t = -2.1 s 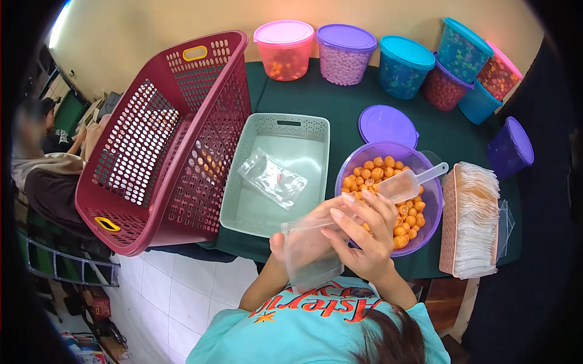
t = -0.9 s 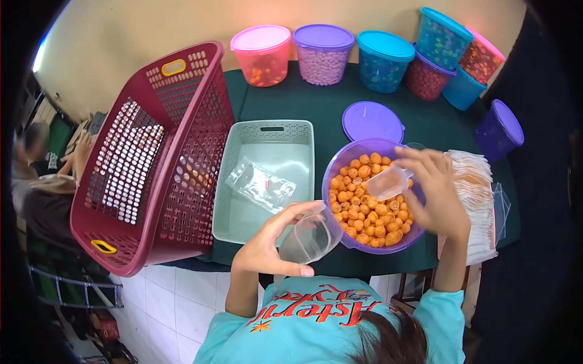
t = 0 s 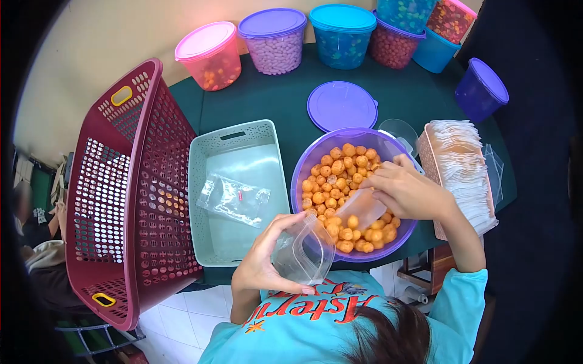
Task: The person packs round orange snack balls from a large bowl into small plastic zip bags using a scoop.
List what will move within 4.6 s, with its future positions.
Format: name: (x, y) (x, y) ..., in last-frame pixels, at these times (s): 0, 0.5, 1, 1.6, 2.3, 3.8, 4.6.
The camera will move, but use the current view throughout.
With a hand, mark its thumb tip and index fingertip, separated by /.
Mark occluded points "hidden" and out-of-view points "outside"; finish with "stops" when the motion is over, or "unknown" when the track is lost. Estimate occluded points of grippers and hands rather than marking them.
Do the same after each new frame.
translucent plastic scoop: (365, 207) (350, 217) (355, 186) (402, 196) (373, 219) (366, 184) (373, 207)
clear plastic zip bag: (303, 251) (291, 242) (307, 229) (292, 231) (295, 245) (309, 232) (317, 216)
left hand: (312, 293)/(304, 215) (310, 276)/(285, 209) (332, 253)/(301, 189) (313, 259)/(285, 197) (316, 275)/(287, 206) (339, 251)/(305, 192) (350, 236)/(295, 172)
right hand: (379, 193)/(368, 187) (362, 202)/(352, 199) (370, 163)/(363, 157) (416, 185)/(411, 181) (388, 204)/(382, 203) (388, 153)/(375, 148) (385, 193)/(382, 179)

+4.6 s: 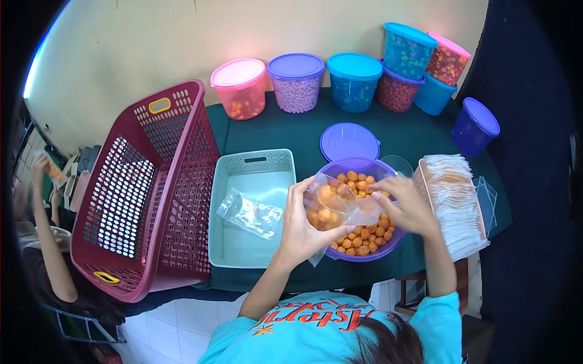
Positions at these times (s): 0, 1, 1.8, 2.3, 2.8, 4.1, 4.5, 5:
clear plastic zip bag: (326, 211) (338, 225) (344, 225) (342, 226) (344, 238) (339, 255) (342, 251) (347, 235)
left hand: (350, 228)/(313, 178) (342, 214)/(340, 189) (354, 231)/(350, 206) (348, 223)/(339, 198) (350, 220)/(349, 202) (348, 214)/(351, 224) (351, 214)/(356, 219) (333, 211)/(338, 207)
right hand: (378, 200)/(376, 192) (372, 191)/(365, 195) (377, 205)/(368, 199) (373, 205)/(363, 192) (362, 206)/(358, 194) (360, 219)/(356, 214) (364, 217)/(359, 212) (376, 213)/(366, 206)

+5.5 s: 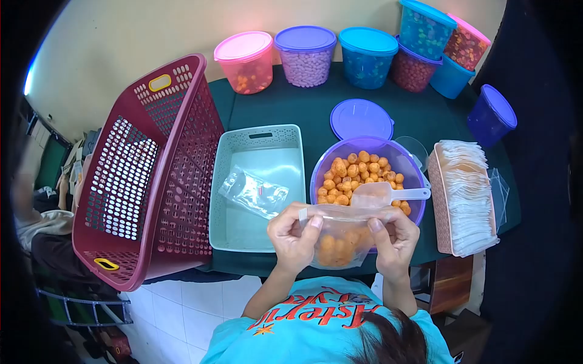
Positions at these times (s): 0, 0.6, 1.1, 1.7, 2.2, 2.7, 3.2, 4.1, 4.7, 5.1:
clear plastic zip bag: (341, 237) (328, 249) (327, 251) (312, 287) (84, 262) (203, 226) hidden hidden hidden hidden
clear plastic zip bag: hidden hidden hidden hidden hidden hidden hidden (342, 245) (318, 263) (314, 267)
left hand: (317, 217)/(319, 215) (314, 239)/(313, 234) (319, 246)/(321, 239) (289, 279)/(286, 276) (89, 317)/(78, 297) (115, 239)/(80, 224) (408, 243)/(414, 235) (298, 196)/(372, 189) (272, 229)/(339, 197) (293, 258)/(337, 198)
right hand: (371, 223)/(368, 218) (336, 237)/(332, 232) (325, 246)/(326, 234) (314, 280)/(315, 275) (349, 261)/(334, 236) (454, 218)/(452, 209) (470, 180)/(467, 176) (375, 208)/(385, 200) (331, 223)/(328, 214) (332, 242)/(333, 234)

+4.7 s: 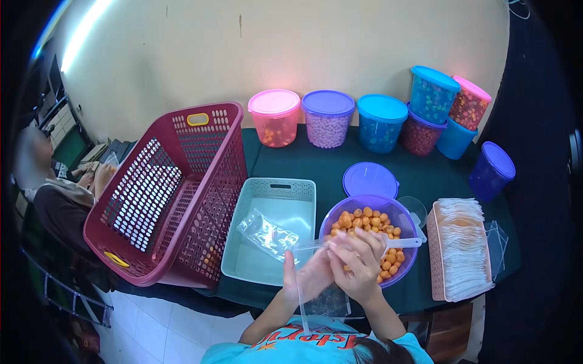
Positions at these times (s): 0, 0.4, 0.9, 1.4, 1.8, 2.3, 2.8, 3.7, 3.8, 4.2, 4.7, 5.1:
translucent plastic scoop: (392, 243) (392, 243) (392, 243) (392, 243) (392, 243) (392, 243) (378, 245) (389, 211) (386, 211) (380, 208) (366, 227) (352, 256)
clear plastic zip bag: (321, 284) (317, 285) (314, 272) (317, 268) (282, 255) (268, 249) (257, 246) (278, 266) (269, 262) (282, 257) (287, 238) (305, 229)
left hand: (289, 251)/(342, 236) (304, 269)/(341, 237) (319, 278)/(335, 246) (309, 279)/(335, 247) (245, 256)/(290, 212) (205, 236)/(249, 201) (197, 230)/(247, 198) (253, 252)/(296, 228) (243, 250)/(286, 227) (256, 246)/(297, 229) (270, 226)/(302, 218) (301, 251)/(306, 213)
right hand: (334, 255)/(333, 245) (334, 267)/(335, 259) (341, 273)/(334, 261) (341, 280)/(333, 270) (311, 293)/(338, 233) (308, 275)/(316, 277) (367, 260)/(365, 249) (401, 218)/(398, 196) (406, 216)/(393, 197) (399, 215)/(394, 198) (374, 219)/(377, 213) (367, 228)/(370, 231)

